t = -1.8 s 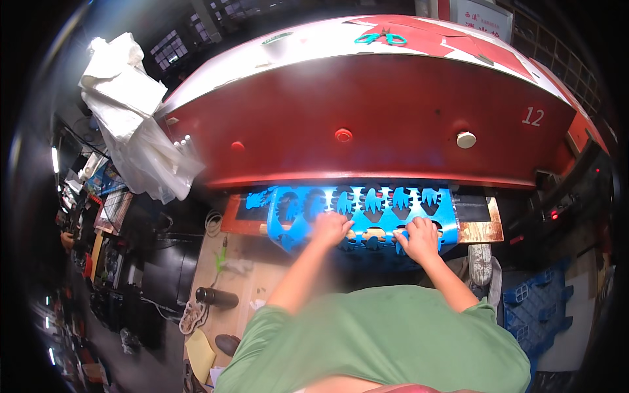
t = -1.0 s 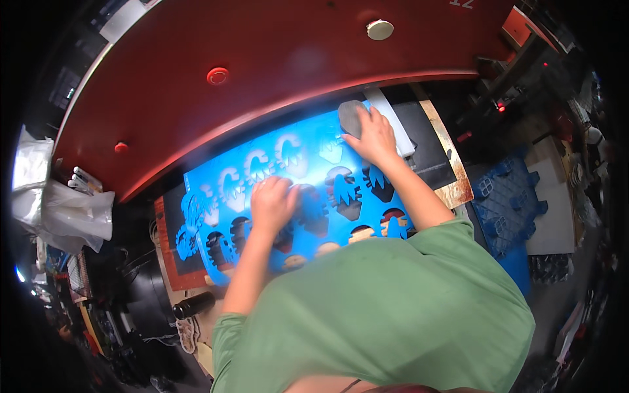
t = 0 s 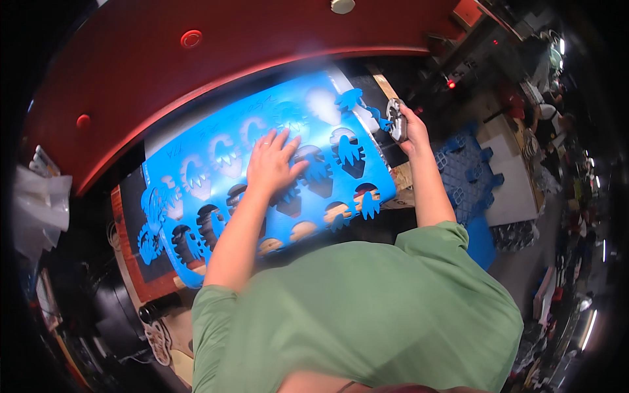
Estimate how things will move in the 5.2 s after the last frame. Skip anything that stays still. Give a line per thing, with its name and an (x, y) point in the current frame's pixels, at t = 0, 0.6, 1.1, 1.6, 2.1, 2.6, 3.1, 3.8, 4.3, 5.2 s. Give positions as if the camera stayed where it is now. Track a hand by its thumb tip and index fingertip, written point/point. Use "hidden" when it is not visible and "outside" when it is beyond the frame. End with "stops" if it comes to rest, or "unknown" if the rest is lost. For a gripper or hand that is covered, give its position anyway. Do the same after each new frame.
oval metal cutting die: (396, 120) (394, 130) (399, 134) stops
bunch of blue cut-out pieces: hidden (326, 124) (318, 116) (321, 103) (390, 54) (314, 93) (307, 115) (299, 146) (314, 92) (305, 117)
left hand: (305, 163)/(299, 138) (291, 171)/(284, 150) (308, 179)/(299, 168) (331, 176)/(310, 174) (331, 186)/(313, 176) (337, 178)/(310, 165) (335, 176)/(313, 157) (341, 181)/(312, 156) (338, 179)/(316, 159) (335, 183)/(310, 157)
right hand: (400, 107)/(394, 106) (385, 142)/(393, 123) (330, 128)/(326, 110) (324, 93)/(325, 91) (395, 42)/(385, 44) (312, 85)/(305, 88) (301, 153)/(288, 142) (307, 151)/(294, 140) (329, 74)/(325, 77) (304, 116)/(301, 108)

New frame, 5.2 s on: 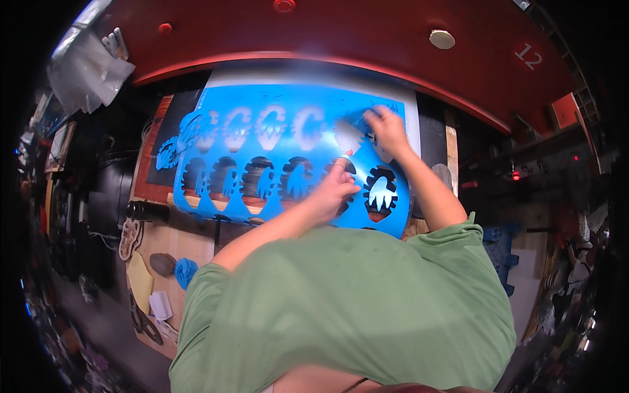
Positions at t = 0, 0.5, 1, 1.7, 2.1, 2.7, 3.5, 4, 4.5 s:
bunch of blue cut-out pieces: (366, 120) (416, 85) (305, 77) (198, 153) (199, 154) (209, 133) stops
left hand: (356, 190)/(350, 156) (350, 194)/(349, 175) (198, 141)/(188, 135) (190, 142)/(208, 140) (195, 165)/(195, 153) (207, 141)/(199, 133) (211, 144)/(191, 120) (212, 148)/(195, 118) (210, 143)/(199, 122)
right hand: (365, 118)/(368, 111) (425, 77)/(422, 77) (310, 60)/(310, 66) (203, 160)/(191, 144) (207, 157)/(201, 127) (216, 135)/(217, 118) (219, 130)/(219, 123) (213, 117)/(215, 112) (214, 118)/(215, 119)

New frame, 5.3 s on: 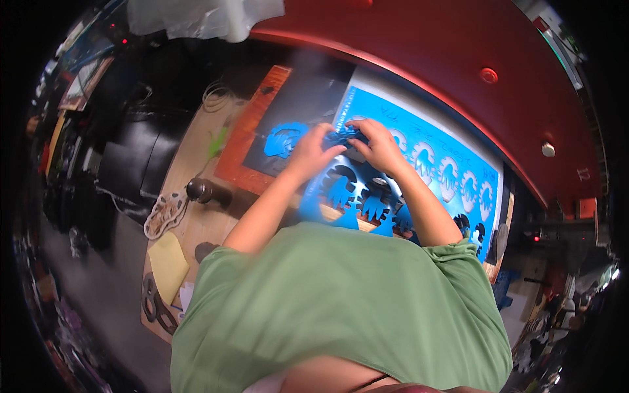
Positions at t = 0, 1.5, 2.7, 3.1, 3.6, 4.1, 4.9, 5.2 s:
blue sheet with punched holes: (408, 177) (408, 177) (408, 177) (410, 181) (426, 191) (474, 269) (361, 365) (353, 384)
bunch of blue cut-out pieces: (342, 137) (295, 134) (266, 141) (286, 130) (295, 122) (295, 122) hidden hidden
left hand: (340, 146)/(333, 130) (294, 145)/(290, 128) (258, 138)/(244, 136) (283, 135)/(269, 122) (327, 109)/(327, 108) (457, 152)/(460, 158) (418, 301)/(414, 303) (419, 328)/(415, 330)
right hand: (351, 141)/(349, 122) (307, 143)/(316, 133) (290, 136)/(294, 110) (473, 209)/(486, 208) (497, 236)/(494, 232) (497, 331)/(498, 324) outside outside

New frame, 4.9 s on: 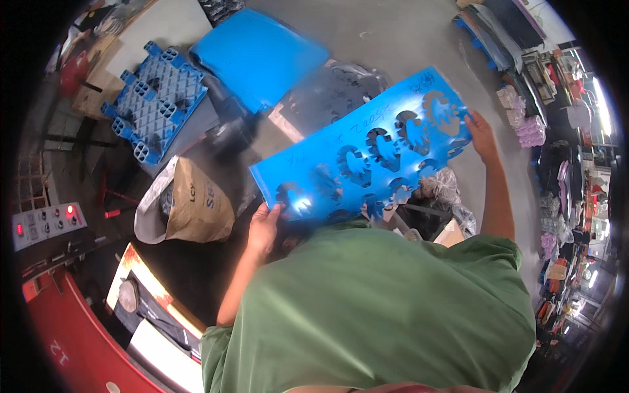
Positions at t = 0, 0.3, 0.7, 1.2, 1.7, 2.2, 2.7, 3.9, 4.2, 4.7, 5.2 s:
blue sheet with punched holes: (369, 157) (384, 131) (347, 141) (348, 149) (357, 141) (360, 140) (369, 145) (359, 125) stops
uncut glossy blue sheet: (258, 59) (258, 59) (258, 59) (258, 59) (258, 59) (258, 59) (258, 59) (258, 59) (258, 74) (262, 75) (270, 35)
left hand: (278, 205)/(283, 204) (289, 166)/(294, 166) (243, 198)/(236, 193) (233, 261)/(230, 260) (244, 209)/(239, 203) (219, 244)/(216, 243) (211, 185)/(211, 184) (235, 282)/(224, 271) (270, 283)/(256, 270) (291, 276)/(278, 265) (292, 233)/(285, 228)
right hand: (466, 118)/(462, 113) (458, 65)/(457, 64) (369, 120)/(371, 115) (383, 207)/(385, 208) (324, 161)/(326, 158) (327, 171)/(331, 173) (291, 146)/(294, 149) (291, 167)/(294, 169) (311, 159)/(311, 164) (326, 135)/(322, 143) (292, 21)/(301, 28)

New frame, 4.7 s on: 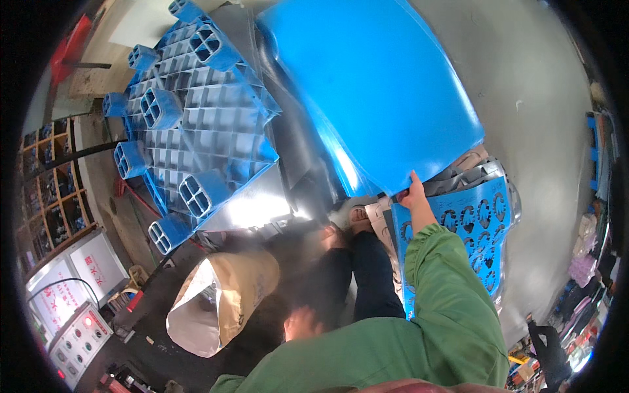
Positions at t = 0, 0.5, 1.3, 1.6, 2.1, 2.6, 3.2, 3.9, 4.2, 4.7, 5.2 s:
uncut glossy blue sheet: (374, 93) (401, 33) (461, 173) (492, 132) (519, 174) (519, 200) (313, 329) (312, 339) (309, 356) outside outside
left hand: (319, 325)/(310, 309) (335, 274)/(329, 263) (341, 216)/(340, 215) (336, 217)/(336, 216) (363, 233)/(389, 238) (342, 215)/(339, 218) (250, 392)/(245, 382) (263, 390)/(255, 380) (261, 383)/(256, 373) (256, 375)/(257, 371) outside
right hand: (411, 171)/(403, 178) (457, 44)/(461, 58) (539, 143)/(527, 140) unknown

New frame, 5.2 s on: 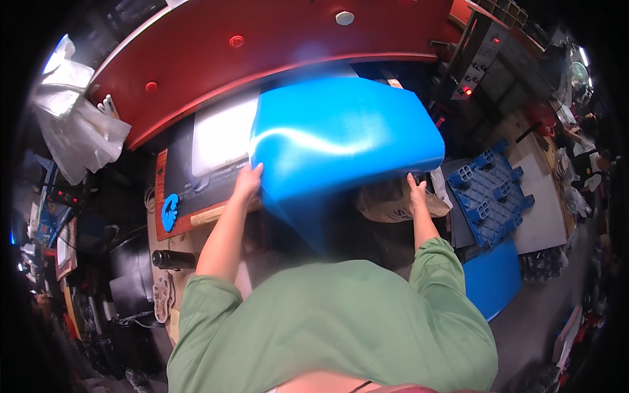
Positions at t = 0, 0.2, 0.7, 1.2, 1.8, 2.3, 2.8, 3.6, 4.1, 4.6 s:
uncut glossy blue sheet: (339, 147) (346, 162) (330, 158) (323, 170) (308, 176) (303, 172) (310, 170) (326, 168) (310, 175) (312, 183)
left hand: (263, 165)/(264, 163) (266, 170)/(265, 165) (224, 179)/(230, 178) (232, 161)/(233, 161) (245, 200)/(238, 193) (252, 226)/(240, 219) (260, 224)/(249, 222) (233, 160)/(225, 163) (238, 204)/(230, 204) (252, 195)/(238, 196)
right hand: (407, 175)/(420, 178) (412, 174)/(426, 172) (405, 153)/(410, 149) (399, 125)/(407, 124) (295, 167)/(294, 156) (276, 175)/(275, 169) (403, 166)/(422, 164) (396, 92)/(404, 90) (397, 158)/(410, 153) (403, 171)/(405, 169)

